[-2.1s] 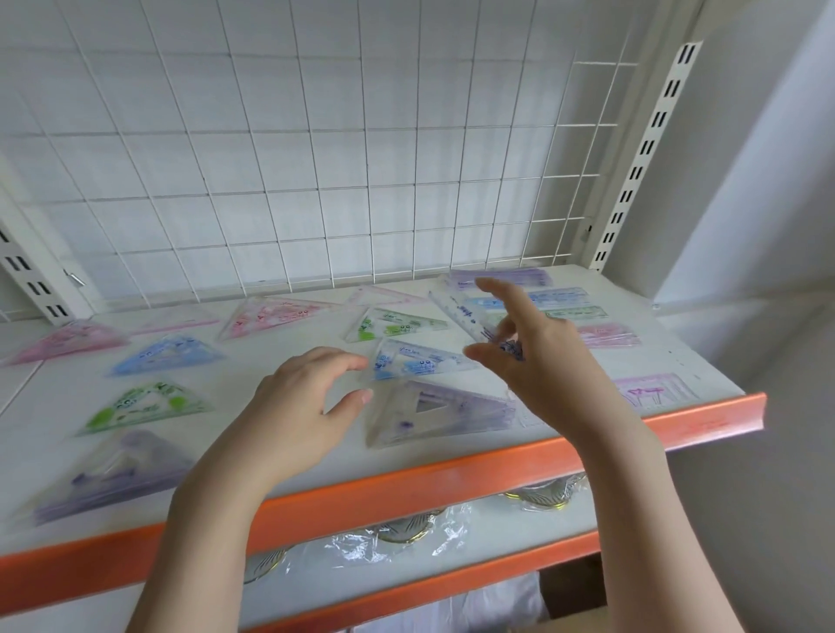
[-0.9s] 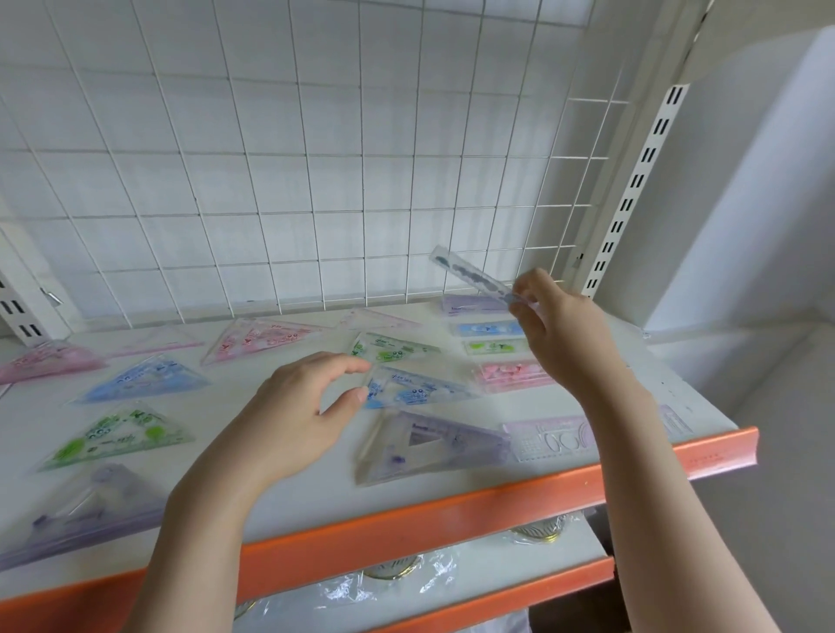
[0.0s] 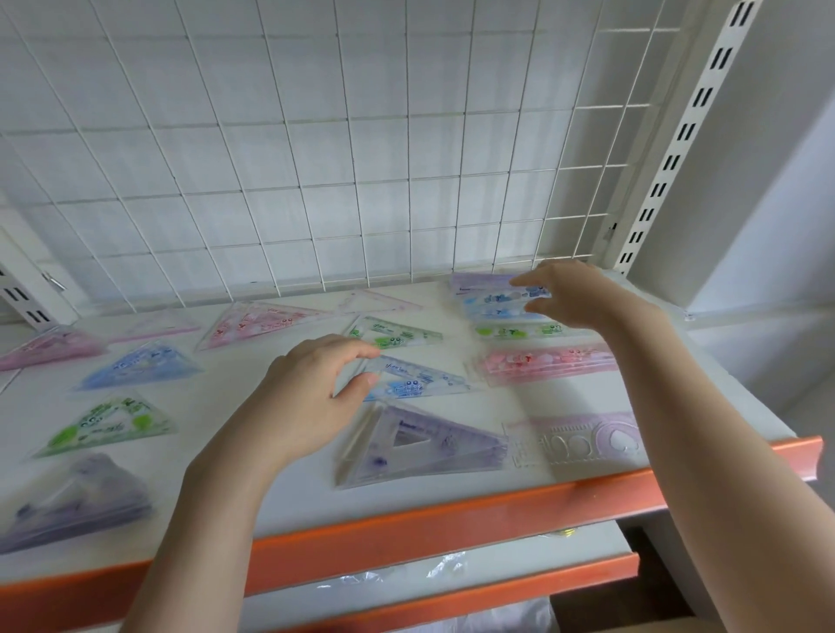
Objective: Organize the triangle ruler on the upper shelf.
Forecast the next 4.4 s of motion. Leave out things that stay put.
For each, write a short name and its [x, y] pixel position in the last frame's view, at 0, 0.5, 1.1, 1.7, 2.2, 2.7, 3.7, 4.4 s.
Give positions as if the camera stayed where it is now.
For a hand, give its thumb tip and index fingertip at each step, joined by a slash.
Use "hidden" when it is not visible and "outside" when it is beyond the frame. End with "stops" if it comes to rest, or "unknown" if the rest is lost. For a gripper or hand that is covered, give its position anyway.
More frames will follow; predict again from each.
blue patterned straight ruler: [519, 304] [542, 308] stops
left hand: [370, 366]/[379, 342] [283, 385]/[292, 352] outside outside outside outside outside outside
right hand: [525, 302]/[508, 274] [446, 300]/[439, 270] outside outside outside outside outside outside

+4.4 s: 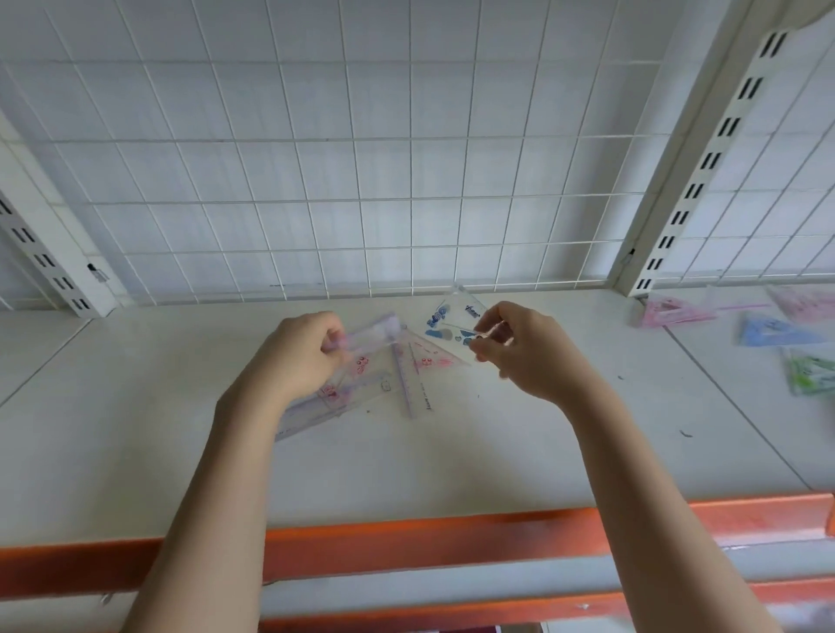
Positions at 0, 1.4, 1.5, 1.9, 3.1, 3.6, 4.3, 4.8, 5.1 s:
blue patterned triangle ruler: [457, 325] outside outside outside outside stops
clear purple straight ruler: [350, 341] outside outside outside outside outside outside outside hidden
left hand: [345, 352]/[338, 351] outside outside outside outside outside outside outside [800, 435]/[756, 403]
right hand: [472, 337]/[476, 333] outside outside outside outside outside outside outside [825, 424]/[782, 394]

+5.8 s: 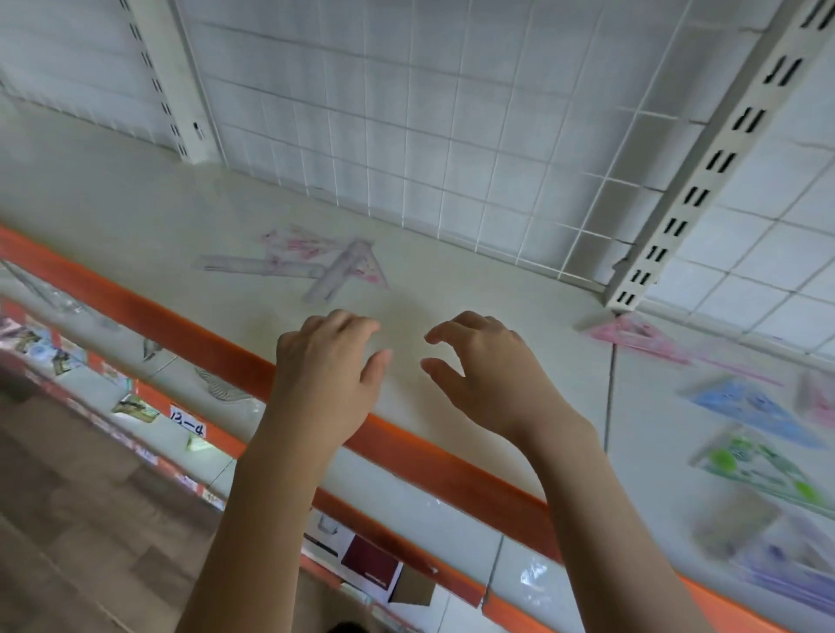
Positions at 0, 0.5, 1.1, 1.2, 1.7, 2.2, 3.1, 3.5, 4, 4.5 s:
long pink patterned triangle ruler: [298, 243] [298, 243] [296, 241] [296, 241] [284, 230] [234, 221] [271, 224] [449, 315] outside outside
clear purple straight ruler: [337, 271] [337, 271] [337, 271] [337, 271] [337, 271] [334, 273] [393, 279] [591, 361] outside outside
left hand: [386, 341]/[375, 314] [276, 253]/[276, 231] [297, 255]/[306, 221] [295, 254]/[306, 215] [291, 246]/[287, 223] [240, 225]/[241, 215] [283, 220]/[278, 198] [451, 292]/[460, 264] outside outside
right hand: [422, 354]/[421, 330] [324, 279]/[334, 264] [338, 273]/[355, 264] [338, 272]/[355, 264] [340, 263]/[358, 258] [338, 260]/[333, 252] [397, 266]/[390, 275] [552, 374]/[591, 371] outside outside

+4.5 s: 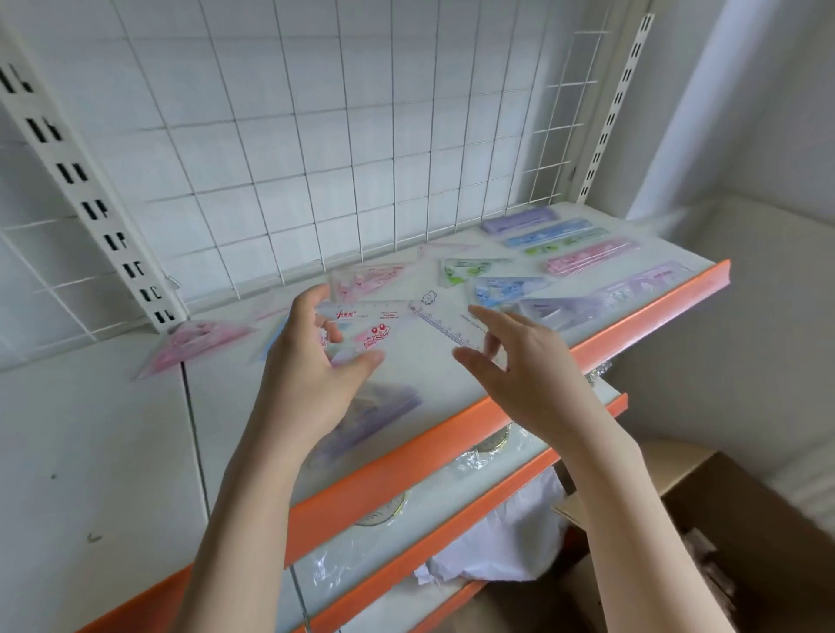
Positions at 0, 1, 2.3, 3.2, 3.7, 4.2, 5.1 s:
long pink patterned triangle ruler: [363, 326] [447, 262] [491, 240] [448, 257] [374, 270] [369, 278] [369, 278]
clear purple straight ruler: [459, 332] [531, 218] [540, 187] [505, 225] [520, 220] stops
left hand: [380, 344]/[334, 279] [475, 273]/[414, 217] [523, 239]/[468, 204] [478, 260]/[440, 226] [407, 270]/[361, 247] [388, 275]/[346, 242] [95, 501]/[57, 488]
right hand: [455, 338]/[466, 290] [542, 222]/[529, 208] [547, 191]/[551, 172] [512, 218]/[500, 199] [476, 251]/[459, 237] [471, 269]/[451, 239] [177, 461]/[171, 422]

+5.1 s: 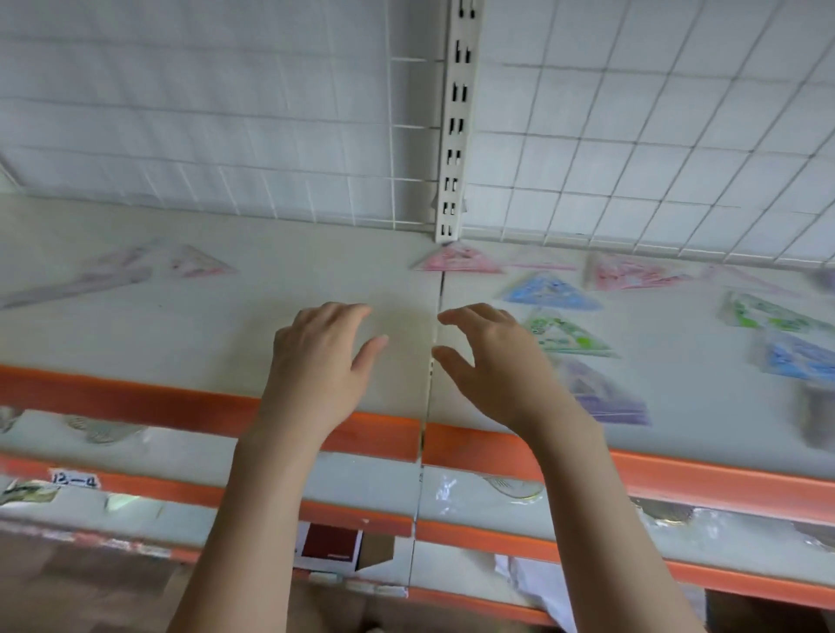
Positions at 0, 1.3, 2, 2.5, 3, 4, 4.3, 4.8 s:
clear purple straight ruler: [76, 288] [76, 288] [79, 288] [86, 282] [126, 210] [383, 251] [357, 232] [345, 231]
small pink patterned triangle ruler: [198, 264] [198, 264] [179, 254] [165, 227] [256, 228] [486, 294] [501, 221] [466, 249]
left hand: [379, 338]/[362, 316] [76, 277]/[62, 245] [55, 294]/[51, 270] [66, 293]/[43, 283] [119, 236]/[108, 236] [381, 284]/[365, 285] [351, 265]/[336, 266] [329, 259]/[320, 254]
right hand: [434, 343]/[438, 312] [177, 268]/[203, 250] [161, 273]/[194, 245] [166, 218]/[153, 216] [255, 228]/[247, 163] [496, 281]/[503, 280] [501, 240]/[511, 243] [477, 255]/[472, 231]

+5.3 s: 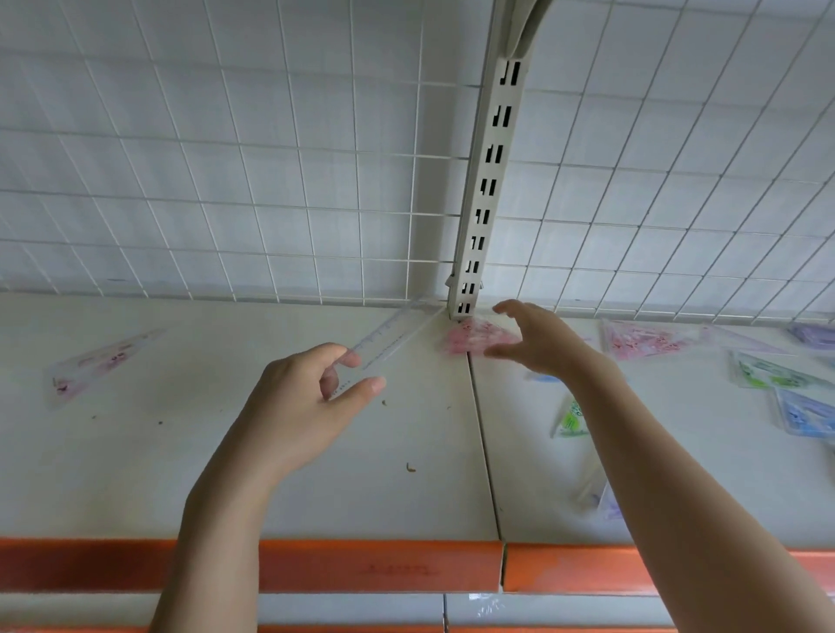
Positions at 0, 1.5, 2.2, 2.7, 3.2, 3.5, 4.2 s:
clear purple straight ruler: [384, 343] outside [830, 336] [830, 336] hidden hidden hidden
long pink patterned triangle ruler: [95, 365] [95, 365] [95, 365] [95, 365] [95, 365] [130, 373] [214, 392]
left hand: [375, 374]/[362, 363] outside [829, 341]/[794, 309] [552, 383]/[529, 355] [244, 378]/[234, 355] [154, 359]/[117, 348] [203, 401]/[189, 361]
right hand: [484, 349]/[494, 307] outside outside [582, 394]/[571, 345] [297, 409]/[302, 363] [245, 396]/[251, 352] [252, 387]/[260, 344]

